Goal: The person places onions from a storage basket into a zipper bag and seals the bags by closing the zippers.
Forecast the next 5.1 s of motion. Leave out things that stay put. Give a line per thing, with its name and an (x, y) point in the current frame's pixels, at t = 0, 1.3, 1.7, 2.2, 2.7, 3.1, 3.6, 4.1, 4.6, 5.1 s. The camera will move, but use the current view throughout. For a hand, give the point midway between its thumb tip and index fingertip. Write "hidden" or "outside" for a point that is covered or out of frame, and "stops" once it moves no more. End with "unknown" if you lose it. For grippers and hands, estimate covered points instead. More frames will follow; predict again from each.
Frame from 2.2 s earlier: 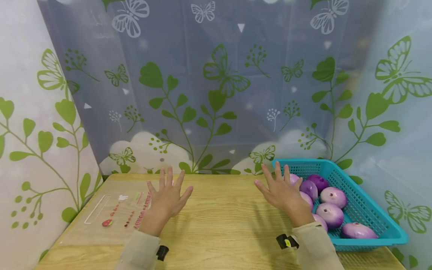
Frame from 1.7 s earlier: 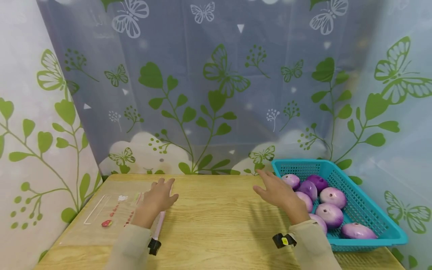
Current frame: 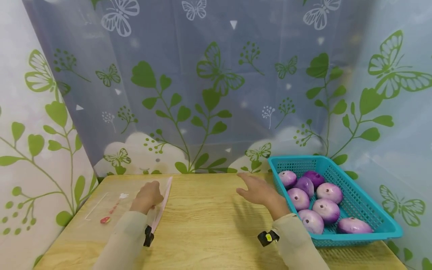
clear zipper bag with pink zip: (118, 211) (169, 209) (179, 209) (180, 207) (173, 200) (169, 195) (172, 192) (176, 193) (182, 196) (174, 198)
left hand: (162, 193) (195, 187) (201, 187) (202, 184) (202, 181) (211, 178) (206, 171) (203, 168) (205, 180) (210, 177)
right hand: (236, 179) (208, 186) (210, 188) (213, 189) (213, 193) (213, 194) (220, 200) (222, 197) (217, 193) (218, 202)

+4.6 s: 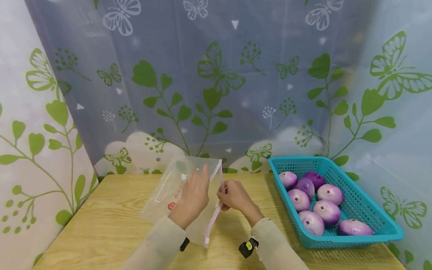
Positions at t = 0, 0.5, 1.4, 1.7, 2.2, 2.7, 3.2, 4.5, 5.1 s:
clear zipper bag with pink zip: (182, 197) (175, 198) (186, 202) (192, 204) (196, 207) (200, 211) (202, 212) (208, 218) (212, 222)
left hand: (205, 181) (210, 178) (206, 170) (208, 172) (210, 176) (213, 176) (213, 178) (214, 184) (216, 191)
right hand: (218, 193) (218, 203) (221, 182) (223, 184) (226, 186) (227, 187) (229, 188) (232, 194) (233, 198)

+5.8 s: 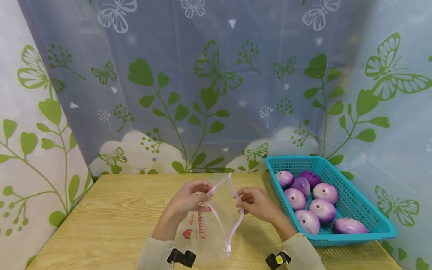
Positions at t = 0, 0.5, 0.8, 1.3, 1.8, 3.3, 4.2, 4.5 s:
right hand: (235, 198) (235, 200) (236, 200) (236, 197) (240, 188) (273, 165) (290, 175) (292, 176)

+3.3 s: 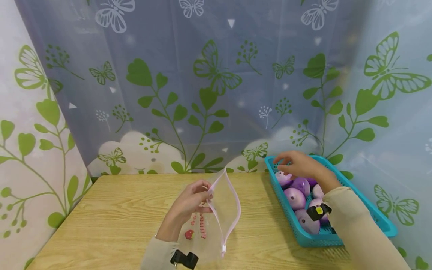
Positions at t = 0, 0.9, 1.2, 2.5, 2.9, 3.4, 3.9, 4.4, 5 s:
glossy purple onion: (301, 186) (301, 186) (301, 186) (301, 186) (303, 185) (304, 185) (302, 179) (297, 172) (289, 167)
right hand: (272, 165) (289, 175) (292, 176) (296, 178) (295, 179) (295, 180) (294, 173) (290, 164) (284, 159)

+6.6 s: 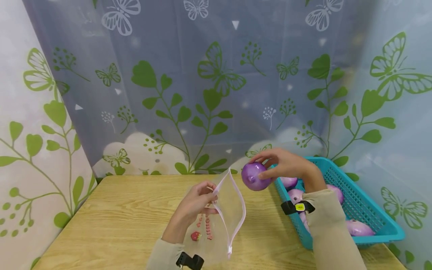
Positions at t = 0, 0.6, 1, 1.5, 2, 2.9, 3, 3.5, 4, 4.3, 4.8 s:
glossy purple onion: (256, 176) (246, 183) (240, 193) (241, 197) (244, 200) (239, 203) (239, 203) (234, 206) (214, 204) stops
right hand: (252, 169) (242, 177) (236, 184) (237, 189) (241, 192) (236, 195) (236, 195) (236, 196) (239, 191) (243, 189) (248, 184)

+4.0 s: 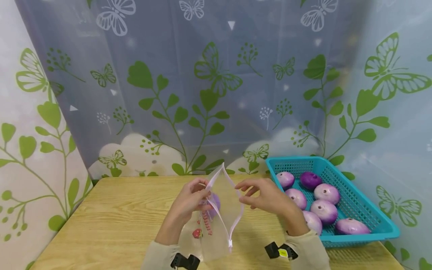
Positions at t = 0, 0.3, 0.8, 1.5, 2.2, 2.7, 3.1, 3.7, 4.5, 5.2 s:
right hand: (236, 192) (240, 190) (246, 184) (269, 169) (281, 171) (282, 172) (280, 172) stops

